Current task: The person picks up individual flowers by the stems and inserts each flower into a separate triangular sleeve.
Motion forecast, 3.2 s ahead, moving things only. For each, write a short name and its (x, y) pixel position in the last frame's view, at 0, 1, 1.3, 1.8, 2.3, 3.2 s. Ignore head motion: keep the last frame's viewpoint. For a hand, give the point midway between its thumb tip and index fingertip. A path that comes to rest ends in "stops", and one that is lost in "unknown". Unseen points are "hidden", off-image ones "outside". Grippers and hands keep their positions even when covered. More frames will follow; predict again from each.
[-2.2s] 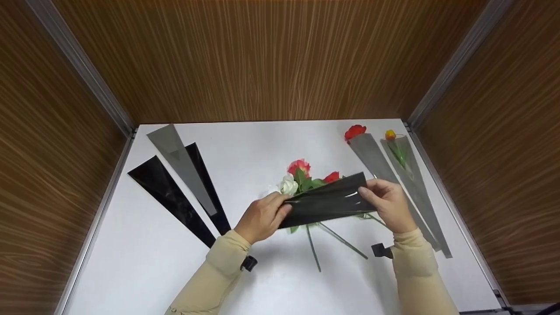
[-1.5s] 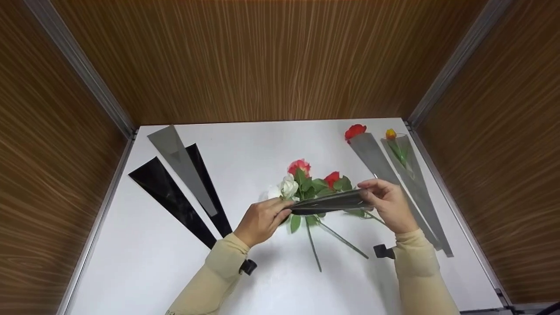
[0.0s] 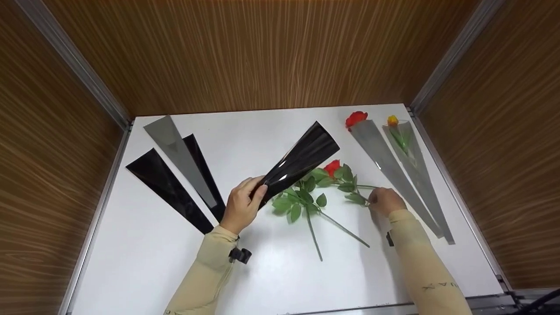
right hand: (374, 201) (380, 188) (386, 182) (392, 185) (383, 178) unknown

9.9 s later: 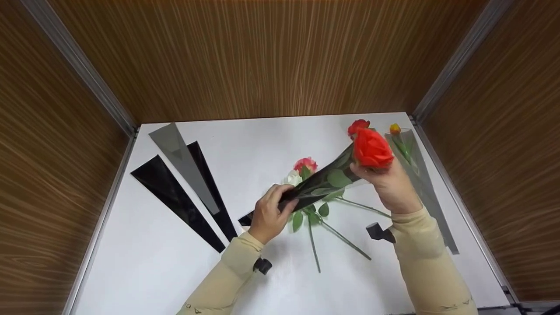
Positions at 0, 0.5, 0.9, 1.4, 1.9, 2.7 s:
black triangular flower sleeve: (313, 187) (310, 186) (310, 177) (311, 176) (310, 175) hidden
red rose with leafy stem: (338, 176) (329, 167) (323, 158) (319, 155) (306, 152) hidden
left hand: (301, 190) (303, 192) (304, 190) (307, 185) (317, 186) unknown
right hand: (360, 149) (361, 145) (322, 170) (315, 176) (320, 172) unknown

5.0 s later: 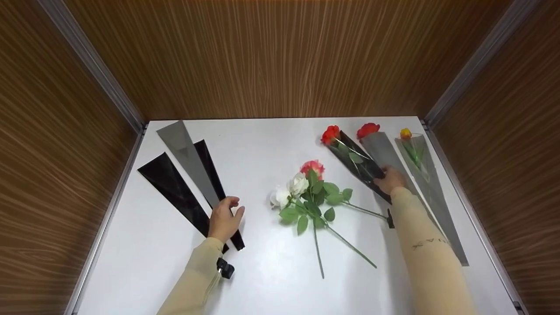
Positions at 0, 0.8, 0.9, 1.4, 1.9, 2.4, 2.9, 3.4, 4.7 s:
gray translucent flower sleeve: (190, 160) (190, 160) (190, 160) (190, 160) (190, 160) (191, 161) (191, 162) (192, 163) (200, 170)
black triangular flower sleeve: (214, 181) (214, 181) (214, 181) (214, 181) (214, 181) (214, 181) (214, 181) (217, 185) (224, 188)
left hand: (247, 202) (252, 208) (252, 209) (252, 209) (248, 208) (232, 201) (233, 209) (231, 205) (238, 212)
right hand: (384, 173) (379, 182) (378, 182) (375, 185) (373, 179) (357, 184) (337, 200) (329, 206) (330, 208)

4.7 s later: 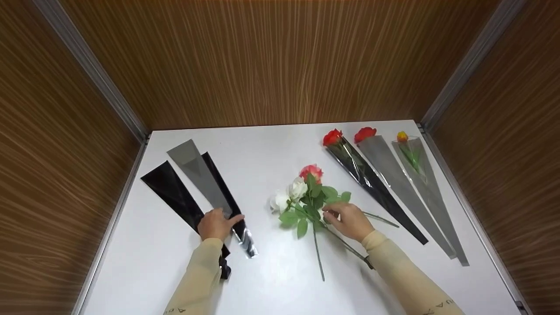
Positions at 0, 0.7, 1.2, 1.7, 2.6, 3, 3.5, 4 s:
gray translucent flower sleeve: (201, 177) (204, 179) (204, 178) (222, 178) (261, 183) (261, 190) (275, 179) (294, 180)
left hand: (239, 217) (231, 208) (228, 202) (247, 197) (275, 209) (269, 213) (253, 209) (251, 213)
right hand: (328, 210) (328, 210) (328, 210) (307, 218) (266, 204) (274, 190) (296, 174) (325, 166)

